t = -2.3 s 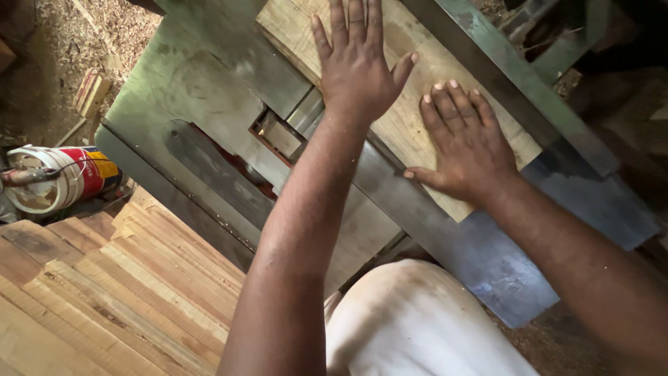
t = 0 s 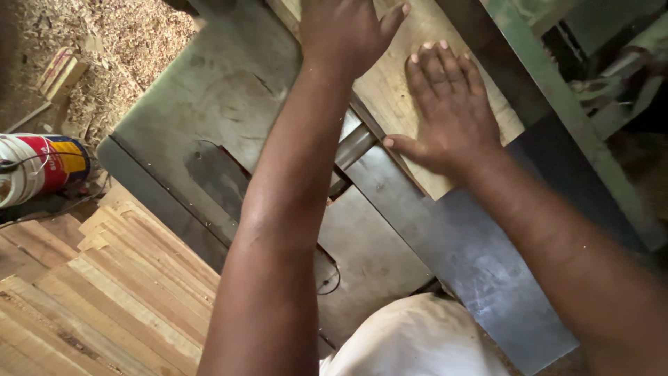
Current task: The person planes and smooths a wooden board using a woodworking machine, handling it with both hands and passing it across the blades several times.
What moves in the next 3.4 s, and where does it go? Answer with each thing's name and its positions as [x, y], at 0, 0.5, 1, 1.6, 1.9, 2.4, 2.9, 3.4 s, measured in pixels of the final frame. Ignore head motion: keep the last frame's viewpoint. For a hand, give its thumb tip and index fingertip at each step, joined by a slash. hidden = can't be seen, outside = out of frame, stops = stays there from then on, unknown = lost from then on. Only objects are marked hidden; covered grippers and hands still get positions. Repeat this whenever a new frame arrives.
light wooden board: [402, 63] [391, 47] [359, 33] outside outside [220, 172] [260, 329] [326, 280]
right hand: [385, 141]/[416, 54] [369, 117]/[401, 25] [340, 86]/outside [268, 28]/outside [181, 60]/outside [243, 246]/[250, 187] outside/[306, 328] [402, 314]/[379, 290]

